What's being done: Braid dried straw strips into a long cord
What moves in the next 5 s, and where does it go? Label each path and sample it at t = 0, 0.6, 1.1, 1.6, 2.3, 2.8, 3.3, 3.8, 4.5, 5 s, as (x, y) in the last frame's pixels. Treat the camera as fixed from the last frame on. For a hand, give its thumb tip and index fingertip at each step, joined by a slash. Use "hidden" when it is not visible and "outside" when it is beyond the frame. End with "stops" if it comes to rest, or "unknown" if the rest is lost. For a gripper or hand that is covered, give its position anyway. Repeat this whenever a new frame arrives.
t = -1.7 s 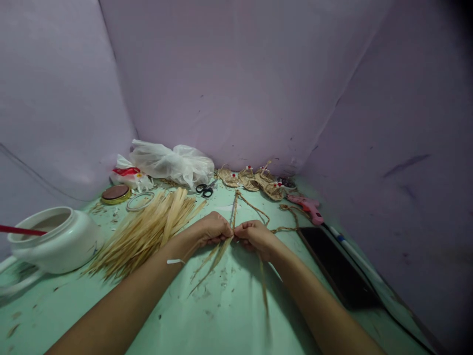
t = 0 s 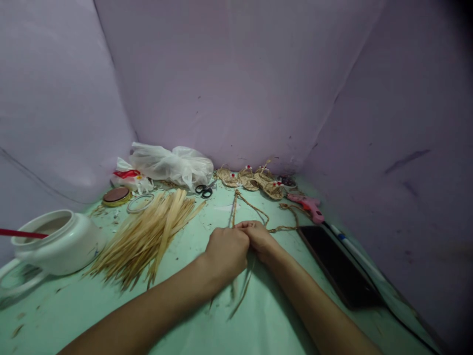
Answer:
dried straw strip: (185, 222) (185, 222) (185, 222) (185, 222) (185, 222) (178, 228) (196, 255) (197, 259) (185, 282) (188, 269)
right hand: (235, 233)/(235, 233) (236, 240)/(236, 241) (239, 244)/(238, 246) (240, 230)/(240, 231) (234, 237)/(236, 241) stops

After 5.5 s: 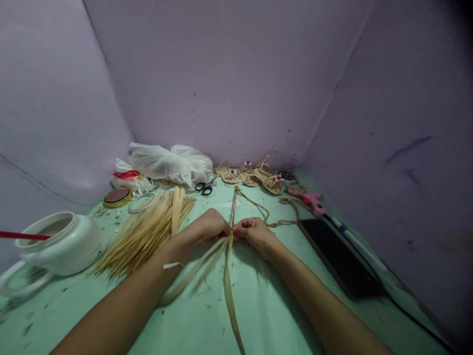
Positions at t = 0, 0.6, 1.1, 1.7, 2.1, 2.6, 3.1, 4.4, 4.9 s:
dried straw strip: (192, 274) (263, 290) (267, 291) (263, 292) (268, 302) (262, 290) (262, 289) hidden hidden
left hand: (228, 235)/(225, 238) (235, 238)/(233, 230) (237, 231)/(233, 237) (233, 233)/(231, 238) (234, 235)/(231, 238) (234, 233)/(231, 235) (225, 237)/(226, 239) (231, 239)/(230, 241) (233, 238)/(227, 242)
right hand: (233, 232)/(233, 237) (235, 231)/(235, 231) (231, 230)/(233, 234) (235, 235)/(237, 233) (240, 237)/(239, 239) (244, 216)/(244, 222) (234, 235)/(237, 239) (238, 235)/(237, 240) (232, 246)/(231, 253)

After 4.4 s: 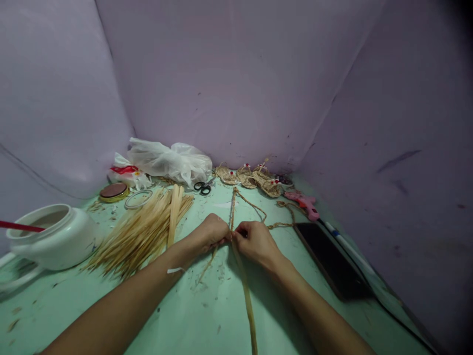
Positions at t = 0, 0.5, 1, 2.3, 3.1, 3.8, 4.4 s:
dried straw strip: hidden hidden hidden (164, 220) (176, 243) (189, 269) (188, 276)
right hand: (236, 235)/(235, 240) (231, 245)/(229, 252) (234, 231)/(234, 233) (231, 237)/(234, 242) stops

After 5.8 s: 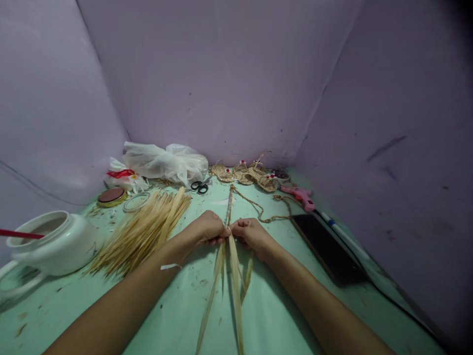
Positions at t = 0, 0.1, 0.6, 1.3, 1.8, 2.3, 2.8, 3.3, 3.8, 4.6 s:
dried straw strip: (236, 286) (235, 287) (266, 284) (271, 286) (261, 276) (266, 273) hidden hidden hidden hidden
right hand: (231, 232)/(230, 236) (231, 232)/(230, 236) (231, 233)/(231, 237) (233, 237)/(234, 243) (233, 226)/(235, 233) (229, 230)/(227, 238) (227, 235)/(230, 239) (229, 235)/(228, 233) (227, 236)/(228, 235) (227, 256)/(226, 255)

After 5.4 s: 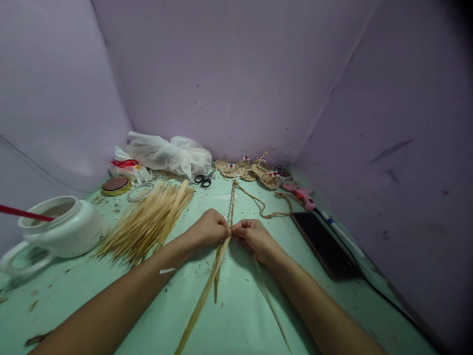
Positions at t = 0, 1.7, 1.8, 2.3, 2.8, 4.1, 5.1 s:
left hand: (228, 234)/(227, 239) (233, 237)/(229, 242) (233, 237)/(229, 241) (231, 236)/(225, 237) (224, 244)/(223, 247) (233, 242)/(230, 242) (227, 241)/(225, 244)
right hand: (234, 233)/(235, 235) (236, 242)/(235, 248) (234, 243)/(231, 249) (239, 225)/(237, 232) (234, 236)/(235, 239) (239, 238)/(239, 244) (233, 238)/(237, 244)

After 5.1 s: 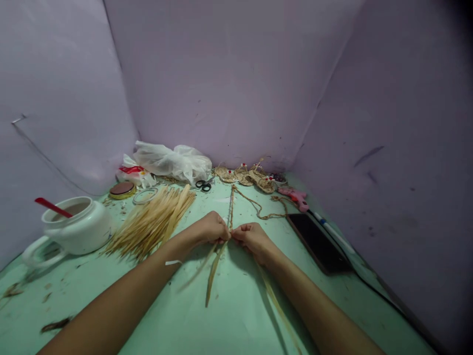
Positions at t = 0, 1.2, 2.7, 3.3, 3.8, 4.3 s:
left hand: (227, 237)/(225, 240) (230, 239)/(227, 237) (233, 249)/(232, 251) (233, 242)/(234, 246) (233, 243)/(231, 246) (234, 240)/(230, 243)
right hand: (232, 235)/(236, 240) (237, 237)/(235, 240) (236, 239)/(236, 239) (232, 240)/(234, 239) (238, 247)/(237, 252) (239, 228)/(239, 236)

